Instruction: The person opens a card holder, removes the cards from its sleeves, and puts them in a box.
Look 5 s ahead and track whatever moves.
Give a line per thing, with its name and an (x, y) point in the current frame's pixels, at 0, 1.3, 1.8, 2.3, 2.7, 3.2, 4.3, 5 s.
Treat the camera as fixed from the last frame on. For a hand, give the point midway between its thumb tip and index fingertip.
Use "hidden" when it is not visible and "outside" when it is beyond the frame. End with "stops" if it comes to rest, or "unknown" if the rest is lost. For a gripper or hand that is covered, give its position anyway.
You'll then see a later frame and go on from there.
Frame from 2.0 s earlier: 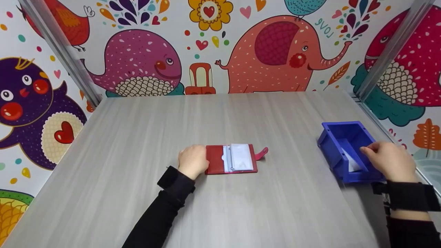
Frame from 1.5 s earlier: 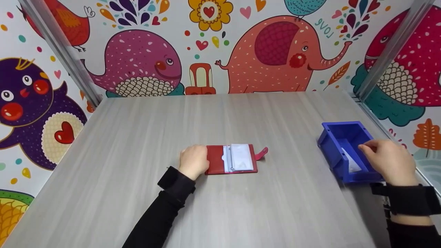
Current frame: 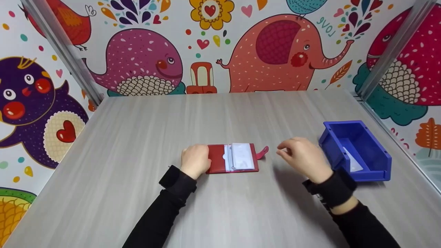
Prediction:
left hand: (207, 161) (207, 161) (207, 162) (207, 162) (207, 162) (207, 162) (215, 157) (234, 160)
right hand: (277, 153) (251, 153) (251, 154) (250, 155) (247, 156) (241, 156) stops

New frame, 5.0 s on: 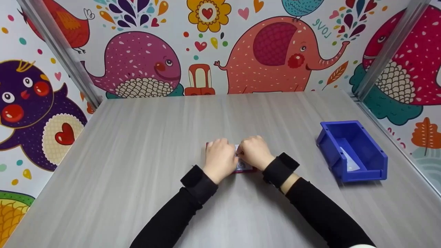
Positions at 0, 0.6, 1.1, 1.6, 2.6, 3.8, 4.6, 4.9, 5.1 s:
left hand: (232, 161) (233, 162) (231, 161) (229, 161) (217, 158) (209, 163) stops

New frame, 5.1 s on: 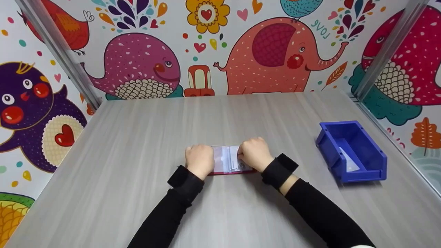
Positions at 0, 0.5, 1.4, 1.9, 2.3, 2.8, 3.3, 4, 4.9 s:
left hand: (208, 162) (208, 161) (208, 161) (208, 161) (208, 161) (208, 162) (212, 162) (224, 160) (228, 162)
right hand: (239, 159) (238, 158) (249, 157) stops

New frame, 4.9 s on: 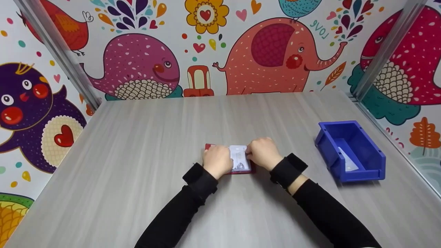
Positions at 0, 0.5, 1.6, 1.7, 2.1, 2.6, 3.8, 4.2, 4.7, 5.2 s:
white printed card: (238, 158) (238, 158) (237, 158) (236, 158) (232, 157) (226, 156) (229, 150) (229, 149) (234, 146) (237, 146)
left hand: (228, 162) (228, 163) (228, 163) (227, 163) (222, 163) (216, 165) (218, 162) (220, 161) (223, 159) (226, 159)

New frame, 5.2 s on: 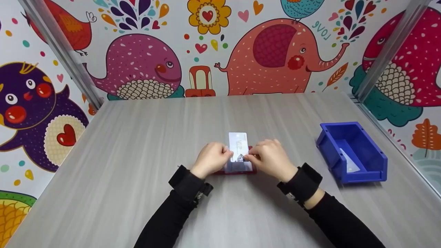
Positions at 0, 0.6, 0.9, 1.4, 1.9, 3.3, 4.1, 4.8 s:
white printed card: (238, 147) (239, 147) (240, 147) (241, 145) (262, 136) (344, 133) (352, 142) (351, 161)
left hand: (227, 159) (228, 161) (229, 160) (231, 160) (217, 155) (208, 162) stops
right hand: (247, 162) (250, 160) (250, 158) (253, 156) (272, 148) (360, 139) (369, 147) (365, 148)

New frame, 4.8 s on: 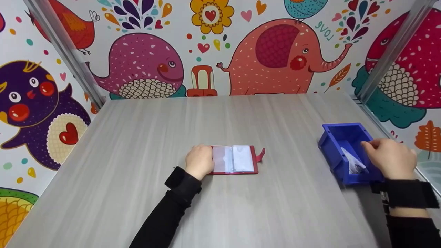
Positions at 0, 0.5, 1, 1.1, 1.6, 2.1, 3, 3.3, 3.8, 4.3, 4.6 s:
right hand: (367, 149) (348, 141) (315, 140) (308, 141) (280, 145) (259, 153) (250, 152) (250, 153) (251, 156) (249, 158) (247, 158)

